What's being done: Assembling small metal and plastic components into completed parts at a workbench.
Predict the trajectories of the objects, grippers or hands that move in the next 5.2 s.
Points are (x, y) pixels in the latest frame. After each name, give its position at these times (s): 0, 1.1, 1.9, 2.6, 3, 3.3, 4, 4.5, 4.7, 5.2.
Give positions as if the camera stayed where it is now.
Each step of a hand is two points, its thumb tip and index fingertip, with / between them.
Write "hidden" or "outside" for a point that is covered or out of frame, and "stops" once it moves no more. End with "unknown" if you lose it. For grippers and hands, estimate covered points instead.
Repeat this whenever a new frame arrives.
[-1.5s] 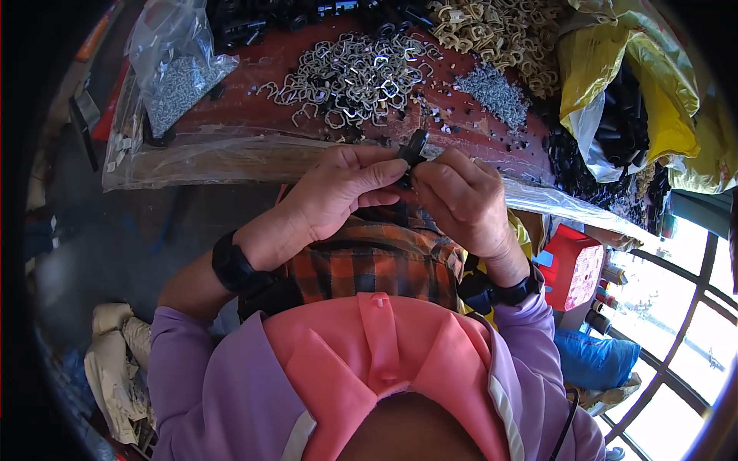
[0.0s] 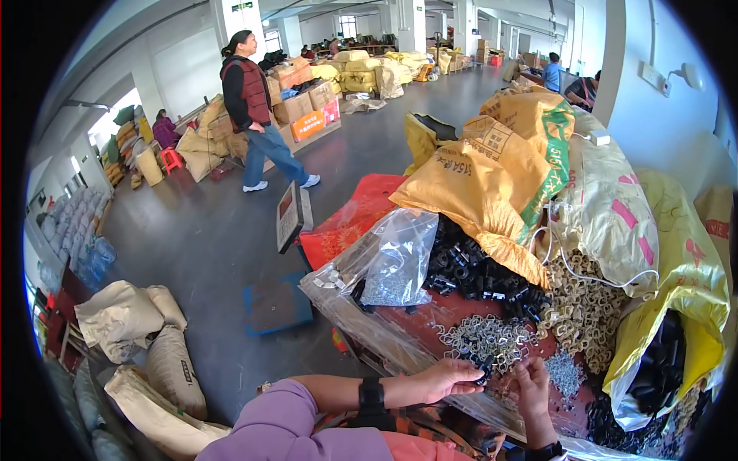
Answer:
black plastic cylindrical core: (482, 375) (464, 353) (502, 377) (498, 394) (490, 400) (501, 401) (505, 404) (500, 393) stops
left hand: (478, 372)/(482, 375) (458, 354)/(463, 357) (492, 380)/(497, 380) (490, 393)/(498, 392) (483, 393)/(485, 397) (499, 394)/(498, 398) (502, 394)/(502, 400) (497, 388)/(498, 394) (503, 385)/(503, 393) (497, 392)/(499, 395)
right hand: (518, 368)/(523, 369) (493, 379)/(496, 372) (501, 400)/(509, 395) (506, 397)/(507, 399) (504, 397)/(500, 400) (523, 399)/(514, 403) (524, 401)/(517, 403) (560, 402)/(565, 402) (587, 406)/(593, 408) (576, 406)/(584, 402)

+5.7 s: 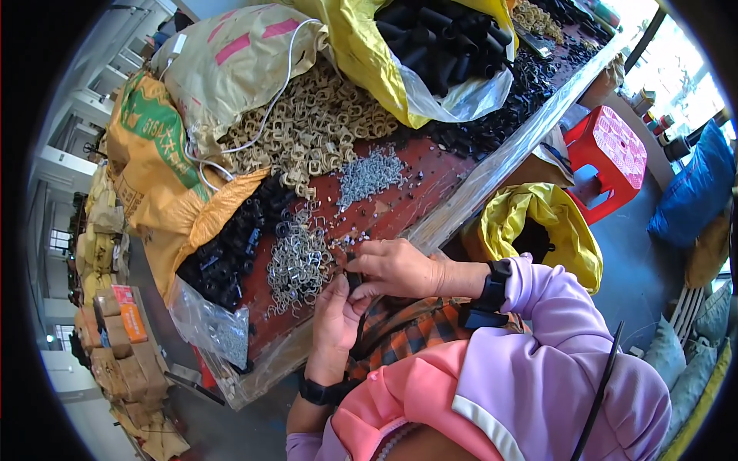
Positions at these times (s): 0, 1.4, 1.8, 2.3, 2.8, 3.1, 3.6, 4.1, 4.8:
black plastic cylindrical core: (354, 280) (352, 282) (352, 278) (346, 282) (345, 276) (357, 283) (371, 284) hidden hidden
small black plastic piece: (349, 260) (351, 277) (350, 273) (344, 277) hidden hidden hidden hidden hidden
black plastic outer sleeve: hidden hidden (482, 66) (465, 112) (372, 268) (373, 280) (392, 274) (371, 277) (473, 240)
left hand: (340, 278)/(351, 271) (342, 286)/(353, 275) (344, 281)/(354, 277) (335, 284)/(345, 276) (338, 284)/(344, 271) (355, 284)/(359, 272) (371, 286)/(371, 273) (361, 264)/(364, 253) (337, 269)/(330, 249)
right hand: (360, 291)/(349, 269) (474, 80)/(478, 58) (477, 71)/(481, 50) (481, 93)/(446, 98) (355, 258)/(358, 254) (356, 269)/(358, 256) (361, 248)/(364, 251) (374, 298)/(349, 256) (472, 235)/(465, 218)

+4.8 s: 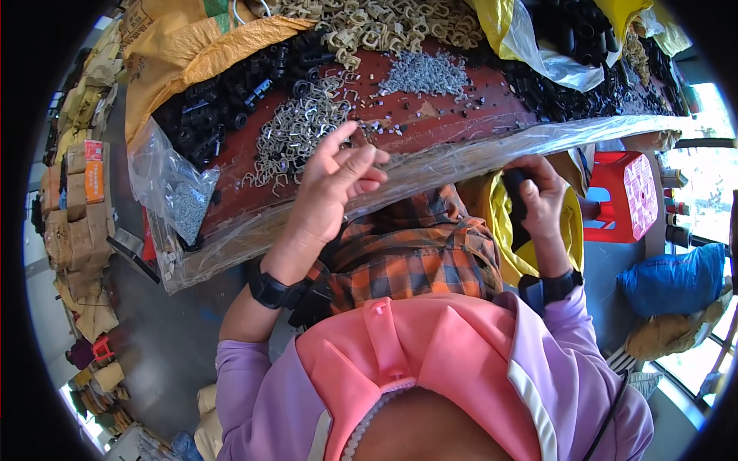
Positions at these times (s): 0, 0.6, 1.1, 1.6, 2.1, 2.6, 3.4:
black plastic cylindrical core: hidden hidden (296, 88) (276, 81) (313, 125) (349, 117) (358, 115)
tiny metal spring: hidden hidden hidden hidden (411, 107) (387, 110) (389, 109)
left hand: (369, 149)/(356, 127) (284, 102)/(277, 79) (296, 93)/(293, 71) (281, 90)/(276, 83) (301, 99)/(318, 103) (383, 124)/(383, 120) (382, 110)/(375, 107)
right hand: (526, 185)/(513, 166) (539, 182)/(539, 176) (422, 97)/(429, 93) (422, 92)/(425, 84) (420, 103)/(413, 102) (400, 105)/(393, 102) (392, 111)/(385, 103)

